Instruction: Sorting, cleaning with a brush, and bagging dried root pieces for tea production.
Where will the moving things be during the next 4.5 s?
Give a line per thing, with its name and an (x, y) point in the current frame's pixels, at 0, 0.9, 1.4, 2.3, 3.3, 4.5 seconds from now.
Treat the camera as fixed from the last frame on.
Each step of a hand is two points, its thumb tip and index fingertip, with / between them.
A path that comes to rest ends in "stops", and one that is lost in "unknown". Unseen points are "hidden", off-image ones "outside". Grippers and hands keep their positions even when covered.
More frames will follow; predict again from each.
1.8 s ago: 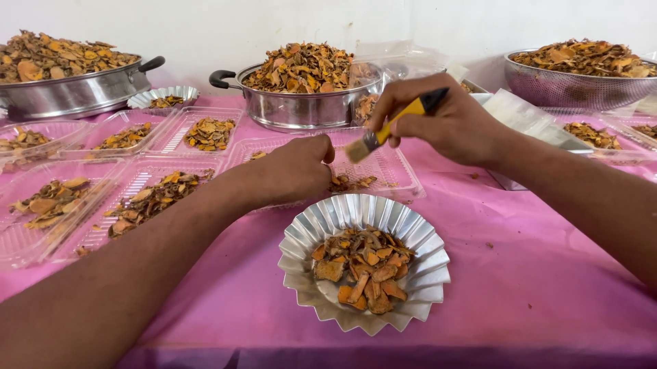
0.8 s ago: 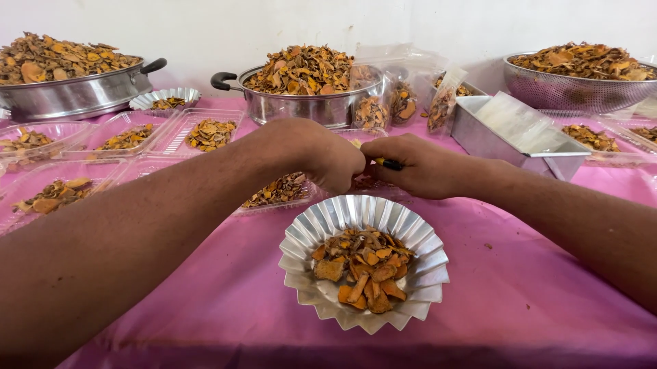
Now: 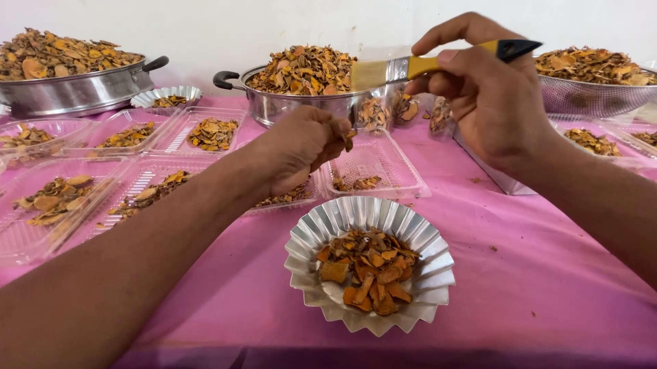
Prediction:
yellow and black paintbrush: (436, 65) (422, 119) (448, 75) (430, 115) (392, 155) (408, 145)
small dried root piece: (348, 138) (338, 123) (343, 118) (377, 229) hidden hidden
left hand: (346, 129)/(351, 131) (333, 121)/(343, 115) (341, 111)/(344, 113) (389, 222)/(370, 239) (349, 176)/(337, 178) (376, 176)/(357, 164)
right hand: (440, 58)/(420, 50) (421, 118)/(396, 118) (457, 65)/(437, 69) (434, 107)/(417, 109) (386, 154)/(373, 158) (391, 144)/(387, 141)

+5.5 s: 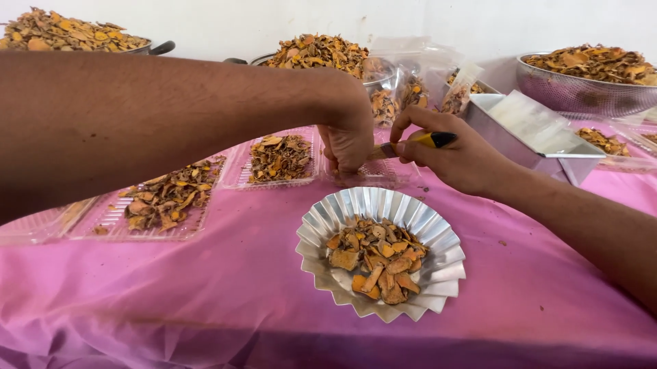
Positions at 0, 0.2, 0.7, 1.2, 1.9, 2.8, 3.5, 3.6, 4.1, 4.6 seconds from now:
yellow and black paintbrush: (411, 144) (410, 144) (410, 146) (449, 88) (411, 114) (465, 70) (442, 93) (432, 122) (454, 102) (456, 101)
pinch of dried root bits: hidden hidden hidden (359, 111) (338, 113) (361, 130) (347, 134) (348, 136) (353, 117) (402, 226)
left hand: (334, 168)/(333, 174) (331, 163)/(327, 168) (331, 172)/(332, 179) (356, 112)/(360, 127) (338, 127)/(350, 111) (367, 114)/(368, 126) (345, 116)/(350, 132) (347, 119)/(352, 137) (348, 104)/(360, 122) (408, 219)/(409, 236)
right hand: (395, 145)/(395, 148) (397, 152)/(386, 145) (398, 153)/(390, 149) (447, 82)/(437, 83) (404, 107)/(389, 108) (467, 57)/(454, 60) (444, 84)/(428, 89) (427, 107)/(412, 116) (453, 84)/(442, 96) (451, 87)/(442, 97)

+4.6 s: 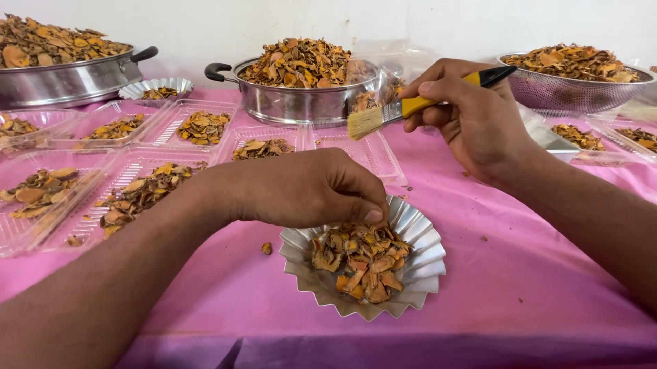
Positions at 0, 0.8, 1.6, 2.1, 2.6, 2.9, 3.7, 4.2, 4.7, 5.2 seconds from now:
yellow and black paintbrush: (427, 100) (415, 110) (408, 116) (397, 122) (397, 124) (396, 124) (413, 89) (391, 135) (398, 130) (388, 144)
small round root piece: (267, 248) (267, 248) hidden hidden hidden hidden hidden (280, 162) hidden hidden
left hand: (381, 218)/(384, 235) (236, 268)/(249, 227) (278, 228)/(306, 212) (278, 261)/(320, 203) (281, 230)/(327, 216) (264, 189)/(287, 188) (271, 183)/(277, 197) (289, 162)/(298, 176) (361, 163)/(354, 151) (339, 172)/(353, 177)
right hand: (422, 87)/(413, 96) (410, 97)/(399, 107) (402, 101)/(390, 115) (389, 109)/(377, 122) (390, 117)/(373, 115) (387, 118)/(373, 117) (404, 81)/(389, 72) (381, 143)/(367, 146) (384, 135)/(366, 141) (379, 149)/(366, 151)

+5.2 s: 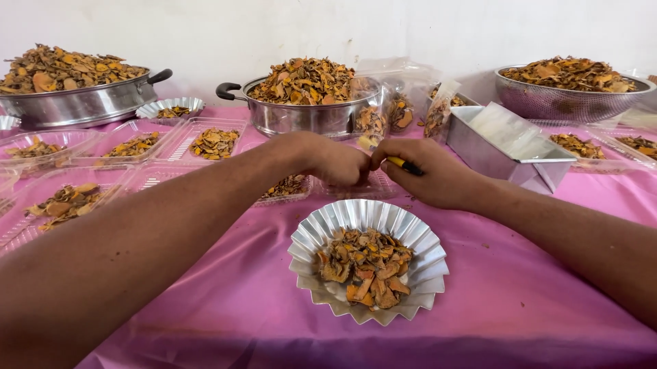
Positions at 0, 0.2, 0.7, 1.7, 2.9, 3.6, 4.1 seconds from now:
yellow and black paintbrush: (392, 159) (389, 163) (388, 163) (410, 150) (362, 171) stops
clear zip bag: hidden hidden hidden hidden hidden (505, 126) (433, 92)
left hand: (346, 186)/(360, 191) (330, 182)/(354, 190) (324, 178)/(352, 194) (392, 212)/(360, 204) (332, 171)/(324, 190) (335, 163)/(321, 178) (366, 132)/(349, 153)
right hand: (384, 164)/(371, 167) (383, 170)/(371, 174) (382, 169)/(376, 172) (384, 159)/(382, 167) (395, 148)/(381, 144) (500, 131)/(523, 110) (459, 58)/(451, 63)

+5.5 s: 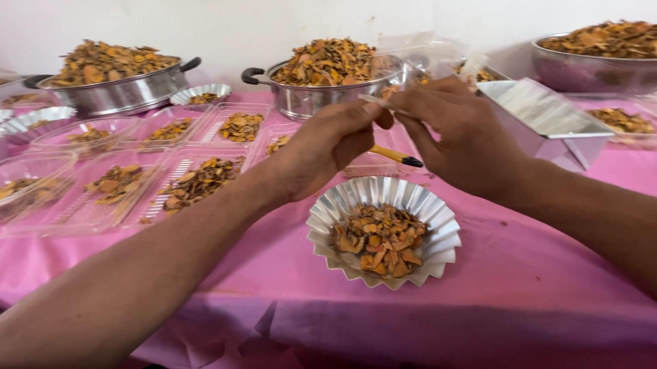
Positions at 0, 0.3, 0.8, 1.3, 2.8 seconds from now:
clear zip bag: (380, 103) (390, 124) (382, 116) (385, 107) (383, 88)
left hand: (376, 107)/(388, 124) (381, 115)/(377, 130) (380, 124)/(376, 128) (392, 120)/(373, 135) (325, 90)/(330, 88)
right hand: (401, 114)/(390, 116) (385, 150)/(380, 115) (385, 137)/(381, 102) (397, 130)/(386, 104) (427, 82)/(401, 64)

